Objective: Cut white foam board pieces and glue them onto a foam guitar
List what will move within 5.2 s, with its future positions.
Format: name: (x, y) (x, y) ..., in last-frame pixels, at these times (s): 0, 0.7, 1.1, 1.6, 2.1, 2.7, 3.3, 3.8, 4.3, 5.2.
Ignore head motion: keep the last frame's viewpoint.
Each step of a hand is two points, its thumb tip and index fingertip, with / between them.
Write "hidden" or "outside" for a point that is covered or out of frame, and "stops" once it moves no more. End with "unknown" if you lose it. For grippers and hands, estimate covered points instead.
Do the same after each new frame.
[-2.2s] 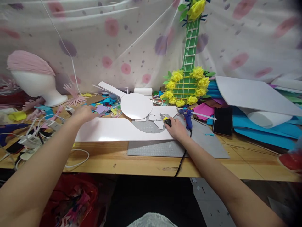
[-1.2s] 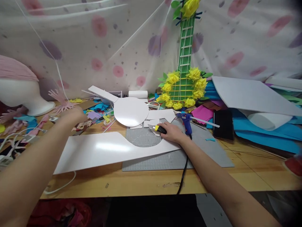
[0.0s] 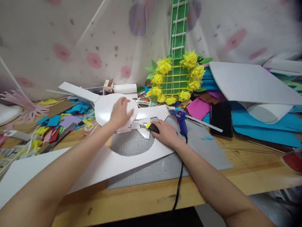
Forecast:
yellow and black utility knife: (152, 127) (161, 122) (159, 123) (162, 123) (150, 135) (150, 142) (165, 138) (156, 130) (143, 134) (149, 134)
long white foam board sheet: (85, 166) (97, 169) (73, 190) (101, 131) (79, 136) (81, 134) (78, 136) (76, 136) (79, 134) (79, 138)
left hand: (132, 107)/(129, 100) (125, 177)/(136, 149) (145, 183)/(144, 160) (131, 138)/(131, 132) (129, 141)/(126, 130) (129, 139)/(125, 131) (128, 140)/(126, 131) (133, 149)/(130, 137) (136, 145)/(132, 139) (139, 138)/(137, 134)
right hand: (152, 131)/(151, 123) (160, 128)/(161, 123) (159, 129)/(160, 124) (156, 124)/(156, 123) (146, 139)/(141, 128) (148, 145)/(140, 136) (161, 144)/(155, 129) (150, 129)/(153, 115) (142, 138)/(139, 129) (150, 137)/(148, 132)

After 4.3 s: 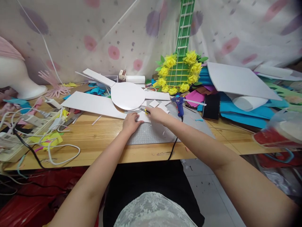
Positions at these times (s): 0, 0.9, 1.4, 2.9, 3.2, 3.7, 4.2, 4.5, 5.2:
yellow and black utility knife: (150, 113) (154, 112) (168, 115) (166, 113) (162, 116) (164, 119) (157, 105) (153, 103) (153, 100)
long white foam board sheet: (101, 106) (100, 110) (100, 112) (100, 117) (96, 113) (96, 113) (96, 118) (96, 118) (96, 122)
right hand: (149, 114)/(146, 109) (155, 114)/(153, 112) (167, 118)/(163, 112) (158, 112)/(158, 104) (150, 111)/(151, 112) (150, 110)/(149, 117) (153, 111)/(155, 101) (153, 109)/(154, 101) (154, 105)/(155, 97)

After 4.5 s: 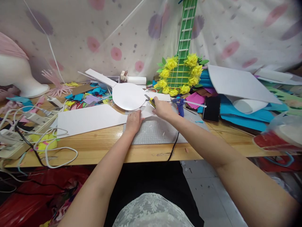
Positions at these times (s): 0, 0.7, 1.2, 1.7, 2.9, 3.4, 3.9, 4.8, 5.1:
yellow and black utility knife: (153, 104) (154, 101) (160, 98) (151, 111) (158, 118) (161, 113) (160, 92) (153, 110) (160, 115)
long white foam board sheet: (97, 118) (97, 122) (99, 121) (102, 121) (99, 118) (101, 120) (104, 122) (110, 126) (109, 127)
right hand: (153, 110)/(155, 102) (155, 106)/(156, 98) (156, 103)/(159, 97) (152, 114)/(150, 110) (150, 106)/(148, 113) (153, 110)/(151, 105) (161, 97)/(158, 84) (155, 112)/(151, 108) (161, 117)/(157, 112)

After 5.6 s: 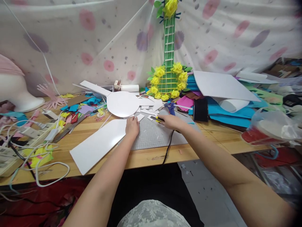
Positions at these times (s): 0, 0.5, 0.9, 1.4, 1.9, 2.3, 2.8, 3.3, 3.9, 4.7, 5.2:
yellow and black utility knife: (160, 120) (142, 116) (150, 122) (156, 119) (151, 117) (152, 115) (154, 114) (141, 116) (145, 119) (149, 117) (135, 117)
long white foam board sheet: (104, 139) (104, 142) (105, 143) (104, 142) (107, 139) (105, 136) (111, 138) (109, 140) (110, 141) (110, 143) (120, 146)
left hand: (138, 121)/(139, 119) (137, 126)/(139, 122) (135, 125)/(139, 122) (138, 124)/(136, 119) (143, 121)/(140, 112) (142, 119)/(139, 110) (144, 121)/(140, 113) (139, 129)/(134, 122) unknown
right hand: (160, 122)/(157, 116) (143, 117)/(140, 114) (152, 124)/(147, 120) (149, 117)/(151, 112) (144, 110)/(145, 113) (146, 108)/(146, 109) (148, 108)/(149, 109) (142, 119)/(139, 117) (147, 120)/(144, 117) (149, 119)/(147, 114) (136, 119)/(133, 115)

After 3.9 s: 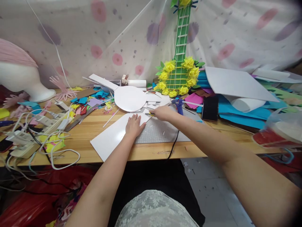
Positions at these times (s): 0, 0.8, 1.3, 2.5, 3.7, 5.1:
yellow and black utility knife: (152, 114) (156, 113) (142, 111) (155, 117) (156, 107) (138, 107)
long white foam board sheet: (116, 133) (117, 135) (126, 138) (126, 139) (132, 131) (124, 127)
right hand: (154, 115)/(150, 112) (156, 114)/(153, 110) (142, 113)/(139, 110) (156, 118)/(152, 115) (157, 111)/(157, 102) (141, 109)/(136, 106)

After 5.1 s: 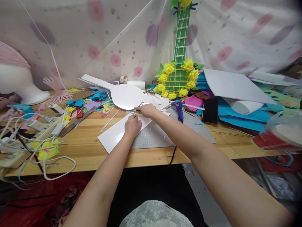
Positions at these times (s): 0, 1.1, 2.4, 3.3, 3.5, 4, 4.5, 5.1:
yellow and black utility knife: (138, 110) (154, 116) (145, 113) (135, 112) (136, 110) (138, 113) (157, 122) (156, 118)
left hand: (139, 120)/(139, 118) (138, 120)/(139, 118) (139, 120)/(136, 116) (133, 120)/(131, 115) stops
right hand: (140, 112)/(136, 109) (156, 118)/(151, 113) (144, 113)/(141, 107) (136, 113)/(134, 111) (137, 112)/(134, 110) (139, 114)/(136, 112) (156, 123)/(151, 118) (156, 119)/(151, 113)

